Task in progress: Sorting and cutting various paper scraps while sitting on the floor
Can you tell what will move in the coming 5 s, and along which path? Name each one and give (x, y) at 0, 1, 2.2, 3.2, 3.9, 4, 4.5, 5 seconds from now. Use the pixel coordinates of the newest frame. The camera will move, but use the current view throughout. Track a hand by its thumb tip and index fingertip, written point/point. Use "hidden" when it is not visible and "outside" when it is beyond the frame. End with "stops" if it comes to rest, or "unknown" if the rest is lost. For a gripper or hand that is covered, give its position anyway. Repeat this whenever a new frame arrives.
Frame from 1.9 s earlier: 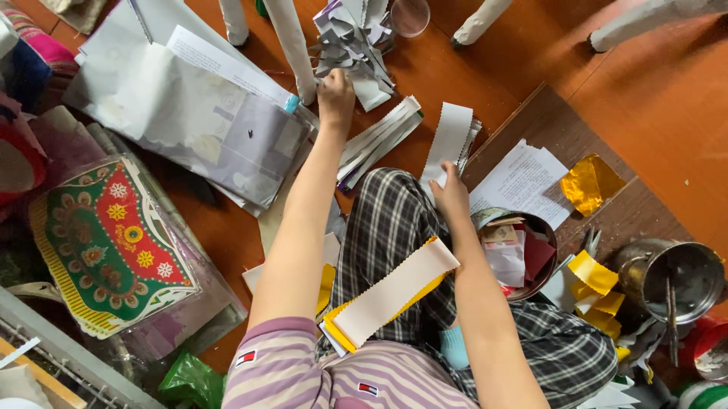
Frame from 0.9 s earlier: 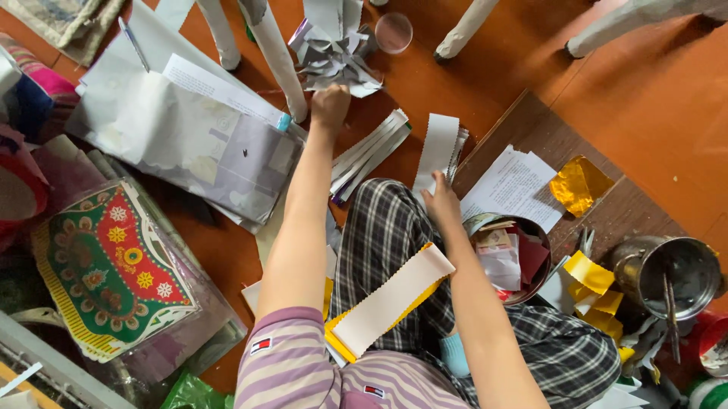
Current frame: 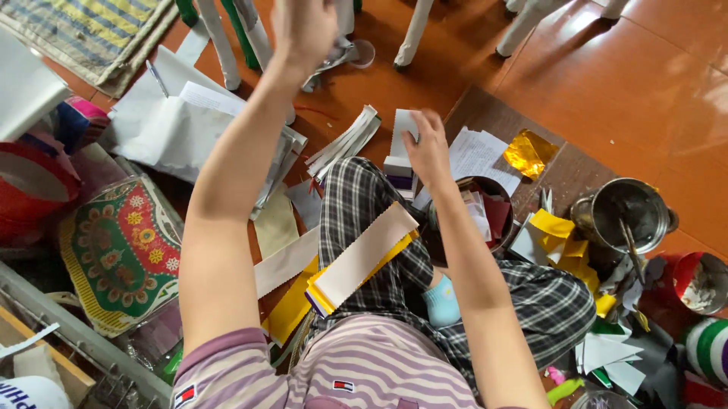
stack of grey paper strips: (403, 142) (410, 216) (399, 209) (413, 118) (422, 128) (421, 132) (419, 147) (419, 147)
left hand: (335, 15)/(333, 13) (378, 216)/(391, 185) (392, 188)/(385, 166) (421, 177)/(424, 172) (419, 170)/(419, 179) (411, 172)/(409, 173) (418, 186)/(412, 187) (498, 230)/(509, 224)
right hand: (403, 134)/(413, 109) (423, 197)/(430, 190) (404, 194)/(403, 183) (431, 103)/(435, 90) (409, 165)/(424, 149) (414, 161)/(423, 154) (538, 228)/(536, 228) (573, 254)/(581, 247)

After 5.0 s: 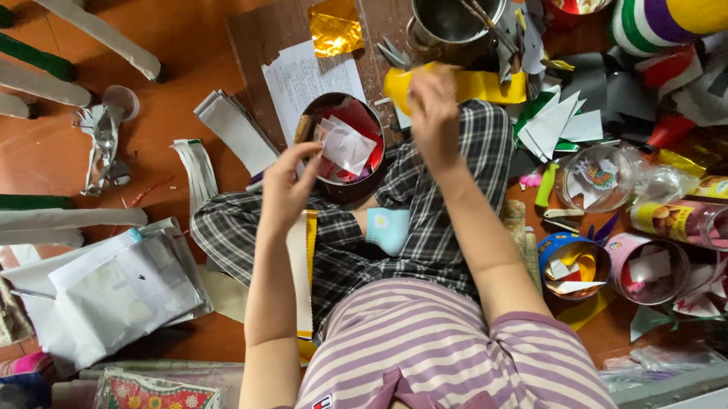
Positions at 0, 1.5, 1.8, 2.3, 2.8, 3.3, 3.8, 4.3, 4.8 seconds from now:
yellow zigzag-edged paper strips with beige backing: (419, 86) (295, 211) (317, 211) (338, 218) (342, 221) (269, 191) (282, 187) (294, 196) (332, 169)
left hand: (318, 161)/(322, 146) (261, 191)/(283, 172) (277, 190)/(307, 178) (286, 197)/(323, 186) (306, 199)/(320, 179) (205, 187)/(223, 156) (227, 173)/(247, 149) (252, 176)/(265, 152) (327, 169)/(299, 144)
right hand: (411, 98)/(407, 89) (430, 80)/(450, 68) (441, 91)/(447, 84) (351, 250)/(334, 244) (309, 185)/(301, 148) (325, 227)/(329, 229) (415, 104)/(428, 70) (429, 72)/(429, 73) (351, 150)/(351, 136)

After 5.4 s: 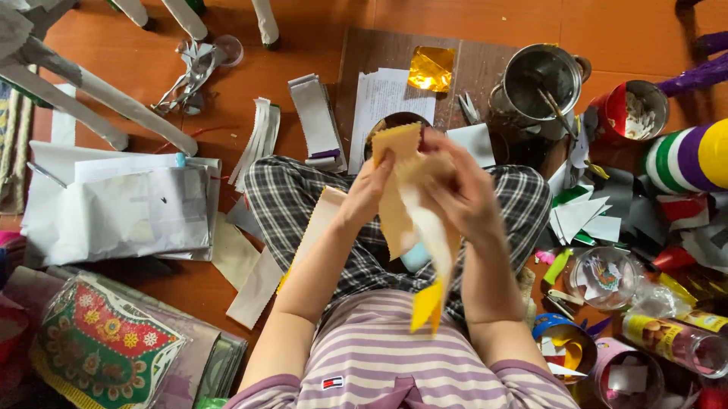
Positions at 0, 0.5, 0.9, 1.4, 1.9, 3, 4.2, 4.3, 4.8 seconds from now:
yellow zigzag-edged paper strips with beige backing: (404, 187) (401, 196) (362, 159) (360, 147) (389, 189) (437, 179) (403, 199) (405, 205) (391, 224)
left hand: (401, 153)/(414, 155) (398, 154)/(400, 152) (353, 116)/(381, 124) (343, 120)/(360, 107) (407, 154)/(413, 149) (401, 205)/(413, 197) (346, 218)/(347, 216) (346, 230)/(349, 232) (397, 228)/(402, 233)
right hand: (422, 181)/(430, 146) (401, 154)/(429, 109) (386, 199)/(385, 184) (377, 199)/(393, 155) (422, 174)/(438, 138) (480, 164)/(469, 156) (469, 190)/(464, 184) (467, 193)/(463, 188) (447, 188)/(423, 194)

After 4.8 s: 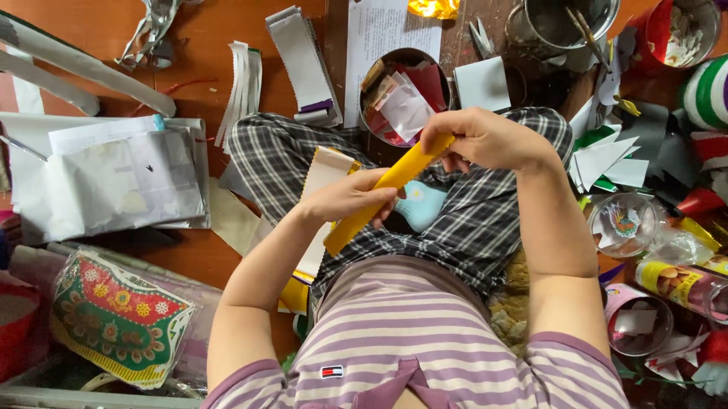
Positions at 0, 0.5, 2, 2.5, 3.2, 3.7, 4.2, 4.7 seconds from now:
yellow zigzag-edged paper strips with beige backing: (389, 187) (384, 166) (392, 179) (409, 129) (433, 91) (385, 95) (324, 75) (309, 82)
left hand: (397, 192)/(402, 197) (393, 172)/(397, 169) (393, 167)/(400, 183) (398, 150)/(409, 164) (398, 157)/(412, 176) (405, 160)/(400, 154) (373, 99)/(371, 95) (375, 95)/(370, 87)
right hand: (452, 142)/(424, 153) (422, 122)/(413, 105) (431, 81)/(430, 79) (403, 118)/(406, 126) (399, 116)/(403, 123) (387, 124)/(384, 118) (511, 92)/(508, 91) (514, 75)/(520, 61)

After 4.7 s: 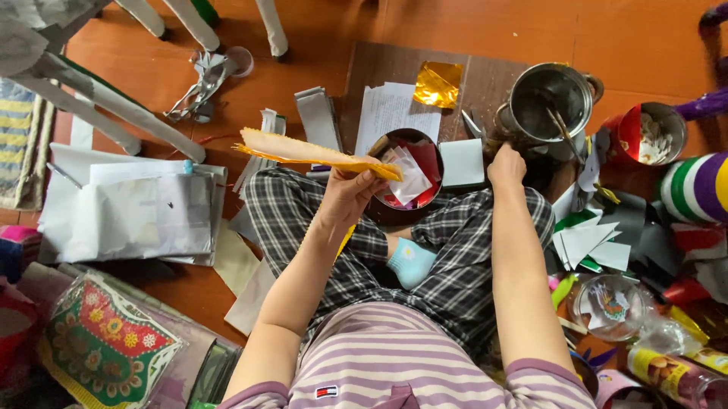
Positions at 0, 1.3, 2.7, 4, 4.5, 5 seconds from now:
yellow zigzag-edged paper strips with beige backing: (318, 156) (443, 171) (474, 197) (377, 201) (395, 202) (385, 199)
gold-handled scissors: (482, 134) (501, 252) (563, 277) (485, 144) stops
black-handled pinking shears: hidden hidden hidden hidden (560, 159) (575, 252)
left hand: (372, 171)/(368, 164) (522, 197)/(506, 192) (506, 266)/(491, 253) (378, 174)/(382, 167) (402, 169)/(404, 165) (393, 155)/(398, 155)
right hand: (500, 162)/(506, 151) (480, 246)/(487, 230) (533, 263)/(529, 264) (500, 161)/(504, 153) (535, 170)/(562, 164) (575, 242)/(587, 224)

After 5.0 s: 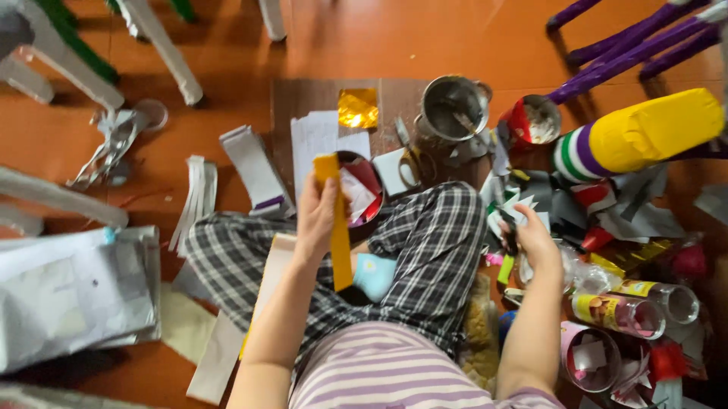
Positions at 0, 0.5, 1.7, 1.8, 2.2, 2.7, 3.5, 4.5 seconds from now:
yellow zigzag-edged paper strips with beige backing: (334, 222) (336, 221) (319, 220) (320, 221) (319, 228) (312, 221) (309, 206) (307, 189)
black-handled pinking shears: (508, 231) (365, 206) (338, 238) (339, 238) (336, 235) (331, 243) stops
left hand: (333, 178)/(337, 178) (328, 185)/(333, 182) (311, 183)/(314, 196) (309, 183)/(313, 199) (303, 191)/(313, 211) (297, 189)/(306, 209) (295, 191)/(305, 209) (294, 202)/(309, 219)
right hand: (506, 222)/(511, 205) (343, 241)/(359, 206) (321, 278)/(329, 223) (321, 277)/(329, 228) (317, 269)/(323, 231) (310, 285)/(322, 226) (313, 278)/(320, 230) (317, 273)/(323, 235)

